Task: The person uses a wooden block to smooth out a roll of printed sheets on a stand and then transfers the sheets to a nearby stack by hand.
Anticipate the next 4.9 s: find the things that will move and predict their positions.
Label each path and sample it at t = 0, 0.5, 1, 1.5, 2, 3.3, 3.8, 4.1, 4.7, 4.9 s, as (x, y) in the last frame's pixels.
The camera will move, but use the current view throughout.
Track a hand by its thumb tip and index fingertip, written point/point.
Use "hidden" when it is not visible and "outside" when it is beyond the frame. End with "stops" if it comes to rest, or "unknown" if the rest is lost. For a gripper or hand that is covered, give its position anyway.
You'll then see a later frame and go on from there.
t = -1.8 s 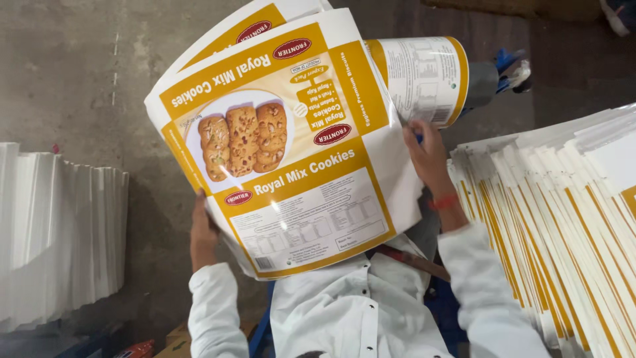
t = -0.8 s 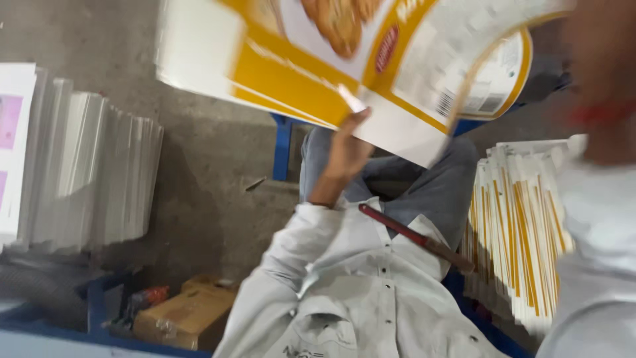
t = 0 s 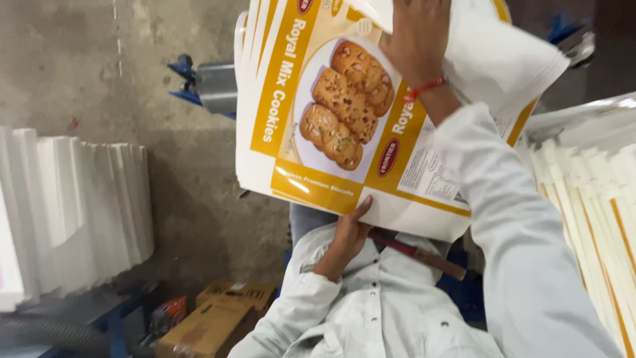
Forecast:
bunch of printed cookie-box sheets: (388, 109) (387, 106) (430, 126) (373, 167) (387, 128) outside outside outside hidden hidden
left hand: (368, 202)/(370, 192) (345, 168)/(336, 138) (320, 48)/(299, 25) (234, 139)/(230, 108) (280, 171)/(279, 158) outside outside outside (193, 215)/(211, 229) (182, 232)/(198, 244)

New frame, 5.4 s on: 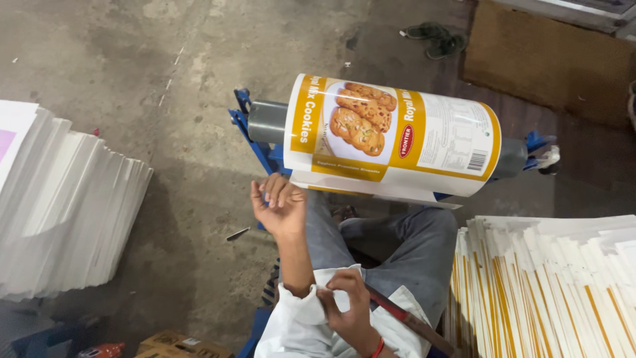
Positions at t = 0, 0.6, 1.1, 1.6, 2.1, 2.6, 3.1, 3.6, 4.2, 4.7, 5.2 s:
roll of printed sheets: (391, 137) (391, 137) (391, 137) (391, 137) (391, 137) (378, 136) (388, 134) (383, 137) (385, 135) (379, 135) (380, 137)
red blade with wooden handle: (407, 318) (407, 318) (407, 318) (407, 318) (407, 318) (384, 296) (396, 295) (448, 249) (412, 189) (384, 202) (446, 187)
left hand: (250, 183)/(259, 191) (245, 188)/(253, 196) (247, 188)/(256, 197) (262, 183)/(275, 194) (312, 160)/(324, 169) (365, 91)/(351, 88) (365, 114)/(357, 99) (360, 103)/(352, 99) (377, 142)/(360, 111) (365, 92)/(358, 88) (362, 136)/(361, 107)
right hand: (318, 292)/(329, 284) (314, 307)/(315, 290) (321, 311)/(320, 306) (316, 312)/(319, 308) (325, 318)/(327, 302) (388, 315)/(397, 301) (399, 308)/(401, 301) (441, 255)/(431, 258) (414, 177)/(408, 183) (379, 205)/(375, 211) (450, 172)/(446, 177)

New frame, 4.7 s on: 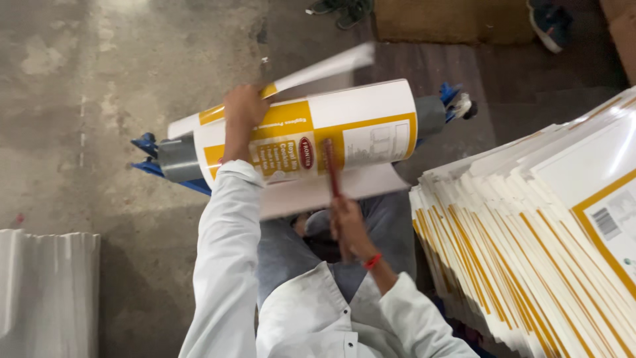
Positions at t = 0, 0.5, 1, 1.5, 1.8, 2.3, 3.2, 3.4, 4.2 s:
roll of printed sheets: (306, 134) (306, 138) (304, 146) (303, 134) (299, 146) (304, 137) (304, 146) stops
red blade with wooden handle: (336, 199) (389, 162) (406, 152) (346, 199) (411, 148) (345, 210) (357, 177) (411, 148) (413, 149)
left hand: (275, 94)/(267, 91) (289, 142)/(275, 113) (274, 122)/(273, 100) (282, 159)/(279, 125) (274, 126)/(270, 103) (281, 154)/(283, 133) (278, 142)/(268, 115) (274, 137)/(265, 111) (276, 132)/(265, 103)
right hand: (334, 202)/(333, 209) (388, 145)/(386, 151) (404, 143)/(399, 150) (337, 184)/(339, 193) (409, 138)/(406, 146) (332, 197)/(337, 208) (356, 170)/(355, 181) (408, 140)/(403, 147) (414, 139)/(408, 146)

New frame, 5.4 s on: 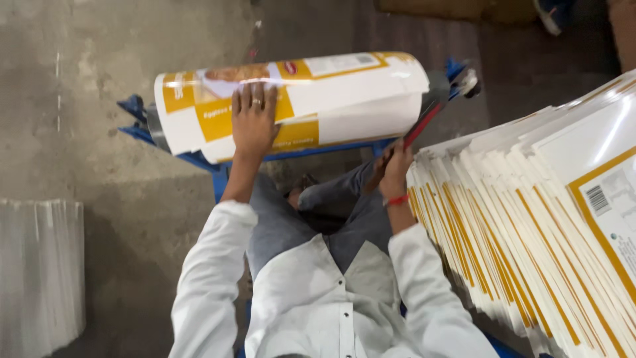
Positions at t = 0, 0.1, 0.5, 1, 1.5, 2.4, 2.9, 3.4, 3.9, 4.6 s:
bunch of printed cookie-box sheets: hidden hidden hidden hidden hidden hidden hidden (294, 119) (297, 136) (325, 143)
roll of printed sheets: (301, 107) (302, 118) (302, 114) (294, 119) (294, 117) (295, 122) (294, 130) hidden hidden hidden
red blade with wooden handle: (404, 145) (402, 164) (372, 158) (329, 191) (404, 133) (283, 185) (339, 272) stops
left hand: (278, 124)/(273, 92) (273, 119)/(271, 91) (278, 102)/(270, 73) (271, 140)/(269, 110) (256, 90)/(253, 82) (267, 116)/(263, 86) (263, 113)/(266, 88) (263, 155)/(266, 127) (278, 207)/(277, 181) (195, 163)/(200, 164)
right hand: (399, 146)/(394, 153) (399, 154)/(393, 162) (380, 137)/(370, 147) (323, 170)/(323, 184) (404, 125)/(398, 135) (280, 184)/(281, 193) (357, 270)/(349, 256) (461, 125)/(415, 122) (398, 165)/(397, 157) (418, 187)/(410, 180)

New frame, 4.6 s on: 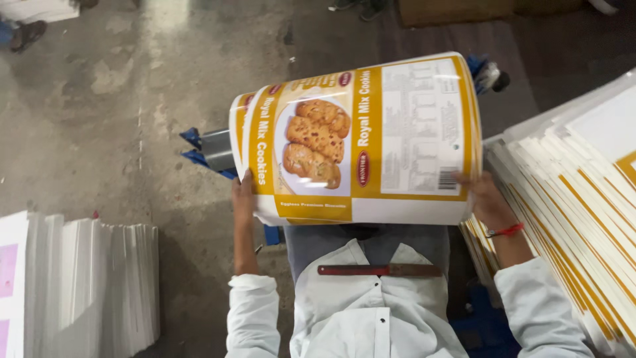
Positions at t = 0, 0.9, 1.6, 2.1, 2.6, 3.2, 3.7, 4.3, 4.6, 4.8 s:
bunch of printed cookie-box sheets: (358, 144) (332, 145) (287, 184) (295, 184) (307, 107) (369, 139) (330, 124) (328, 133) (343, 153) (352, 135)
left hand: (246, 174)/(251, 176) (310, 215)/(295, 200) (207, 234)/(225, 225) (194, 223)/(191, 214) (322, 176)/(321, 161) (374, 212)/(377, 207) (330, 157)/(313, 138) (217, 158)/(214, 147) (197, 156)/(206, 144) (227, 137)/(223, 128)
right hand: (456, 176)/(449, 171) (394, 201)/(386, 198) (380, 130)/(384, 130) (389, 121)/(382, 105) (364, 114)/(339, 87) (354, 93)/(335, 58) (392, 105)/(389, 78) (430, 145)/(430, 143) (481, 121)/(494, 95) (494, 107)/(508, 93)

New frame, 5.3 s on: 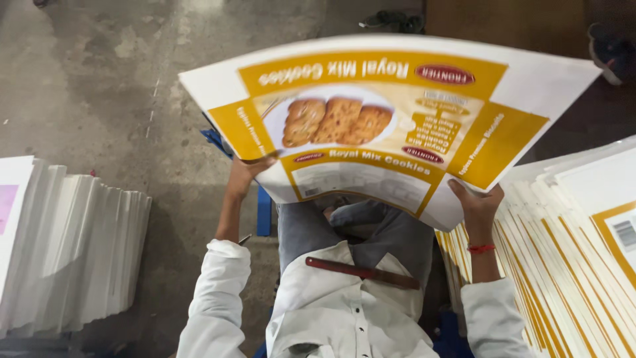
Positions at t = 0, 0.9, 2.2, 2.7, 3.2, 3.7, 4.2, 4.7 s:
bunch of printed cookie-box sheets: (368, 134) (379, 123) (631, 192) stops
roll of printed sheets: hidden hidden (376, 125) (368, 138) (371, 121) (378, 107) (367, 120) (366, 116)
red blade with wooden handle: (363, 272) (363, 272) (363, 272) (369, 290) (456, 155) (317, 186) (451, 156) (406, 161)
left hand: (274, 163)/(271, 150) (295, 198)/(287, 191) (437, 113)/(431, 106) (338, 108)/(330, 100) (355, 111)/(343, 94) (370, 137)/(358, 100) (338, 112)/(338, 96) (339, 106)/(339, 91)
right hand: (453, 183)/(463, 170) (452, 225)/(456, 219) unknown

